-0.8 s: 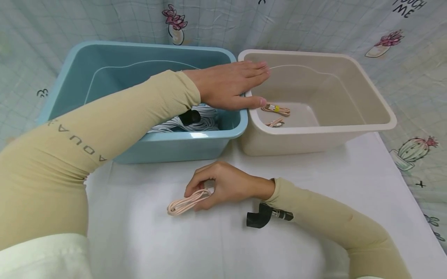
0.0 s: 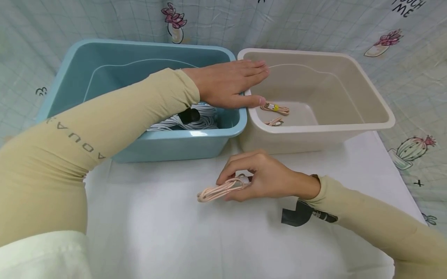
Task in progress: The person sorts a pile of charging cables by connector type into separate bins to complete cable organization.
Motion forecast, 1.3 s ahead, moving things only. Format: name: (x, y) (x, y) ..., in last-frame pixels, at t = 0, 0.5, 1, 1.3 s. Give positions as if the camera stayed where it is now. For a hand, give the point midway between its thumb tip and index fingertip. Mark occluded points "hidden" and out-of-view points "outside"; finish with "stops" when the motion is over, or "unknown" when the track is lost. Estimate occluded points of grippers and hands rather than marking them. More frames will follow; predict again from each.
coiled pale pink charging cable: (222, 188) (246, 177) (276, 154) hidden
right hand: (221, 194) (245, 182) (277, 158) unknown

